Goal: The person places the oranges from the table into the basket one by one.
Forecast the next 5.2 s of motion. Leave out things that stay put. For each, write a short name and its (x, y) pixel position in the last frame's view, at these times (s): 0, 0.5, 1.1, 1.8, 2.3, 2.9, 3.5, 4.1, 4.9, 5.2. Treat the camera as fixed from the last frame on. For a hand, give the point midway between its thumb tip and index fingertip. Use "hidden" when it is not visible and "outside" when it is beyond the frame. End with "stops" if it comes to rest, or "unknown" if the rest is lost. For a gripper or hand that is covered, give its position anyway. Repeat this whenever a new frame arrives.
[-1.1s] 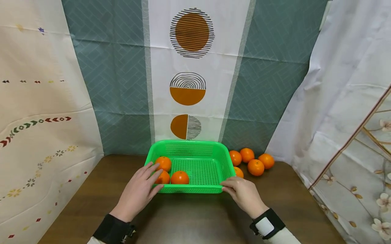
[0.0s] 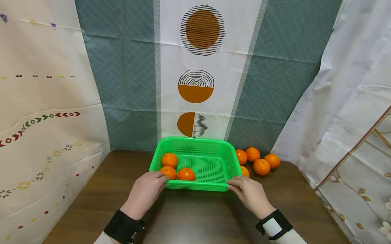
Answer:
right hand: (225, 186) (226, 187) (229, 180) (243, 176) (241, 175) (239, 176) (238, 174) (236, 174) (239, 176) (243, 177)

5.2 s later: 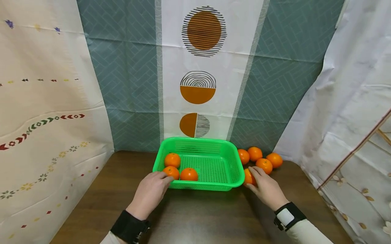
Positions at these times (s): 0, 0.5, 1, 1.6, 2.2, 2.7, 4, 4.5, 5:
orange: (249, 177) (259, 174) (246, 165) (222, 161) (208, 161) (199, 159) (193, 160) (186, 161) (186, 161)
right hand: (246, 177) (256, 174) (243, 165) (219, 160) (204, 160) (195, 157) (187, 159) (180, 160) (181, 161)

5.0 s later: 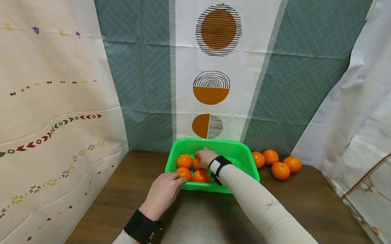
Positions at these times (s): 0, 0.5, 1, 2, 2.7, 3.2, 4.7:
right hand: (193, 162) (194, 160) (201, 158) (257, 164) (276, 167) (275, 167) (277, 171)

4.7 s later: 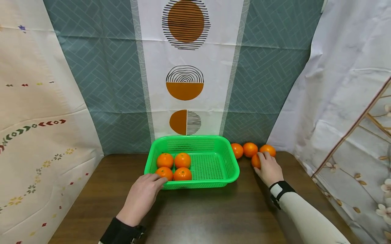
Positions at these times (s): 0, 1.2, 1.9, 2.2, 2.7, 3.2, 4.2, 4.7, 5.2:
orange: (258, 161) (255, 163) (244, 157) (236, 156) (221, 160) (209, 165) (202, 173) stops
right hand: (255, 161) (252, 162) (240, 157) (232, 155) (215, 160) (204, 166) (196, 173) stops

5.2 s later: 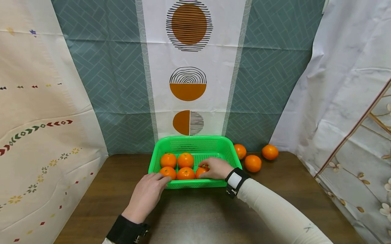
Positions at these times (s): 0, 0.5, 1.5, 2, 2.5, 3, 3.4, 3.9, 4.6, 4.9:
right hand: (197, 172) (201, 166) (239, 154) (249, 157) (247, 160) (249, 162) stops

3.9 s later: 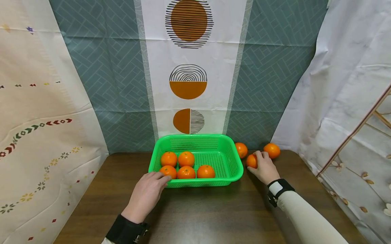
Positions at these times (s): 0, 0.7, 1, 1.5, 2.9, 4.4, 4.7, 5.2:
orange: (253, 161) (255, 162) (256, 162) (254, 162) (231, 153) (209, 153) (206, 155) (203, 156)
right hand: (250, 162) (250, 162) (252, 161) (251, 161) (225, 152) (204, 152) (202, 154) (198, 155)

